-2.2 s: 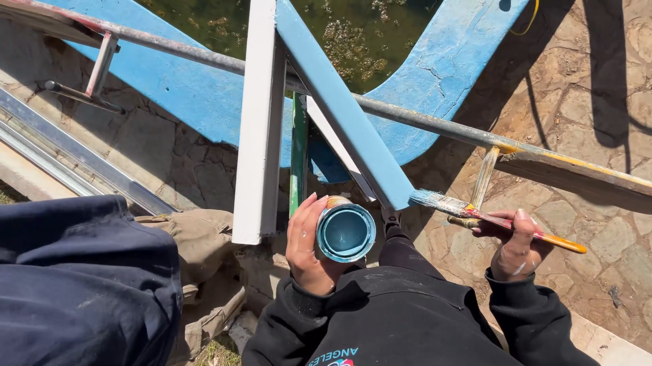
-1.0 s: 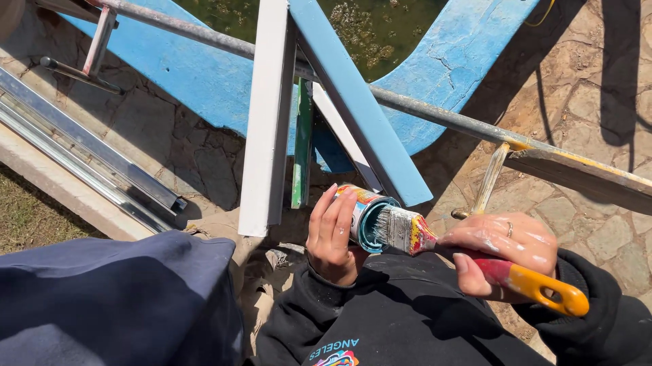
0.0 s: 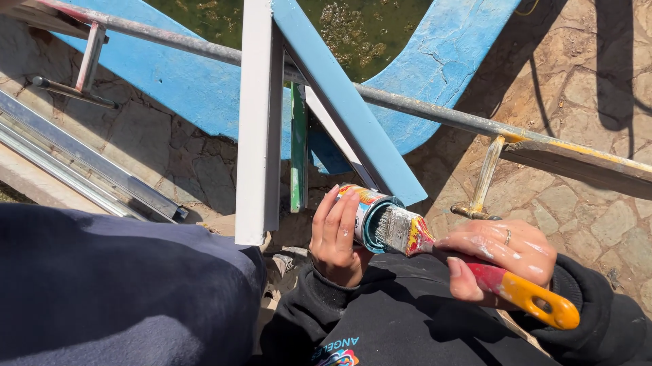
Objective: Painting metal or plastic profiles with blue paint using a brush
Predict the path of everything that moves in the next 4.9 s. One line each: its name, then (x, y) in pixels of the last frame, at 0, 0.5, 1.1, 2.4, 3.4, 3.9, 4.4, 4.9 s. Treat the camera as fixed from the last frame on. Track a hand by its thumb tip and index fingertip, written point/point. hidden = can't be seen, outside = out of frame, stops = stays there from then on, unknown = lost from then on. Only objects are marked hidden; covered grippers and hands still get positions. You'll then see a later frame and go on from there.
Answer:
small open can of blue paint: (367, 218) (359, 212) (356, 208) (368, 187) (394, 174) (368, 191) (354, 209) (344, 215)
paintbrush with red and yellow handle: (458, 262) (472, 245) (482, 239) (493, 169) (521, 121) (483, 89) (409, 74) (368, 14)
left hand: (369, 219)/(355, 196) (368, 231)/(340, 189) (376, 223)/(334, 184) (390, 196)/(345, 166) (419, 174)/(368, 160) (399, 187)/(338, 185) (383, 204)/(324, 203) (376, 209)/(312, 210)
right hand: (453, 253)/(437, 246) (488, 240)/(462, 235) (502, 231)/(476, 224) (521, 149)/(487, 168) (539, 102)/(511, 122) (509, 64)/(493, 83) (429, 57)/(410, 73) outside/(370, 17)

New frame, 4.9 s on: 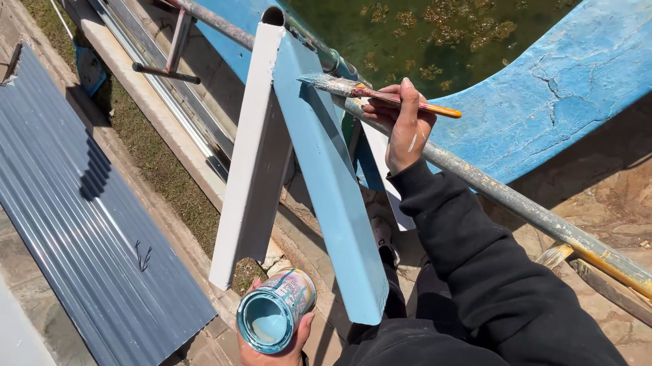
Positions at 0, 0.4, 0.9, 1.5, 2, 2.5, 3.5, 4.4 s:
small open can of blue paint: (276, 311) (270, 309) (221, 293) (146, 251) (140, 235) (132, 237) (121, 246) (131, 319)
paintbrush with red and yellow handle: (377, 96) (363, 77) (316, 80) (312, 190) (285, 153) (259, 120) (294, 211) (305, 231)
left hand: (312, 315)/(252, 294) (307, 311)/(245, 290) (252, 297)/(203, 269) (172, 261)/(138, 226) (158, 245)/(134, 214) (147, 247)/(126, 216) (141, 262)/(114, 221) (154, 334)/(118, 294)
right hand: (405, 82)/(383, 96) (387, 65)/(366, 83) (329, 78)/(328, 86) (310, 176)/(319, 179) (265, 147)/(303, 144) (246, 119)/(273, 119) (293, 218)/(300, 227) (300, 230)/(314, 228)

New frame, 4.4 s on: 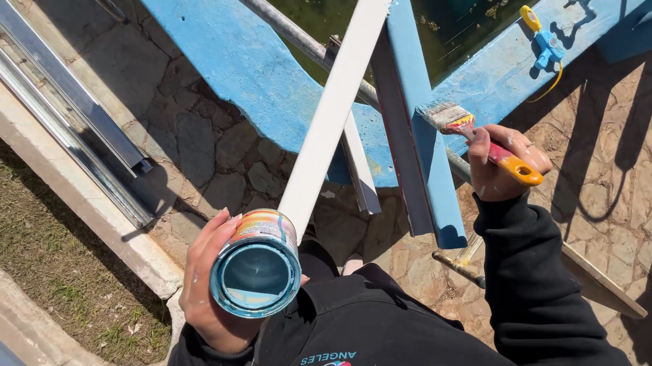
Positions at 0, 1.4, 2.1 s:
small open can of blue paint: (258, 264) outside (409, 346)
paintbrush with red and yellow handle: (477, 139) hidden (591, 261)
left hand: (304, 279)/(228, 228) outside (443, 348)/(387, 313)

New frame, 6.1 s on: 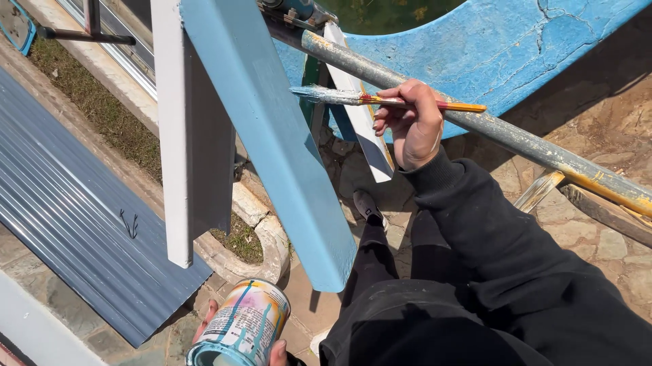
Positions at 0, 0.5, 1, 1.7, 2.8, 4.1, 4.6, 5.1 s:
paintbrush with red and yellow handle: (383, 100) (386, 202) (324, 50) (378, 114) (403, 238) (480, 290) (236, 175) (229, 160)
right hand: (409, 88)/(383, 98) (393, 196)/(379, 198) (336, 46)/(318, 44) (397, 110)/(376, 109) (413, 239)/(398, 231) (498, 290)/(487, 298) (199, 169)/(239, 160) (195, 150)/(239, 157)

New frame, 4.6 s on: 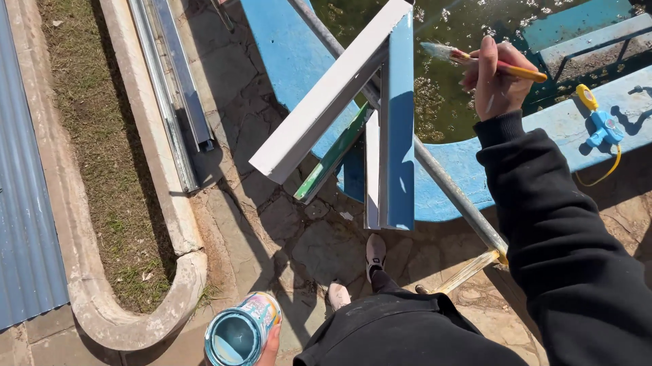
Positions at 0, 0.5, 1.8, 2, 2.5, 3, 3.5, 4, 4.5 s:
small open can of blue paint: (227, 350) (236, 355) outside outside outside outside outside outside outside
paintbrush with red and yellow handle: (479, 61) (432, 73) outside outside outside outside outside outside outside
right hand: (488, 39)/(473, 60) (423, 56)/(435, 76) outside outside outside outside outside outside outside

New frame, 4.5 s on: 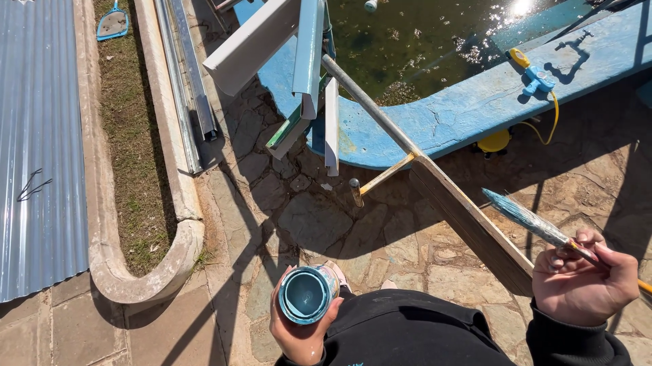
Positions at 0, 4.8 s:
small open can of blue paint: (309, 294) (326, 292)
paintbrush with red and yellow handle: (583, 251) (567, 241)
left hand: (341, 297)/(290, 276) (359, 297)/(305, 273)
right hand: (603, 247)/(588, 248) (571, 267)/(563, 252)

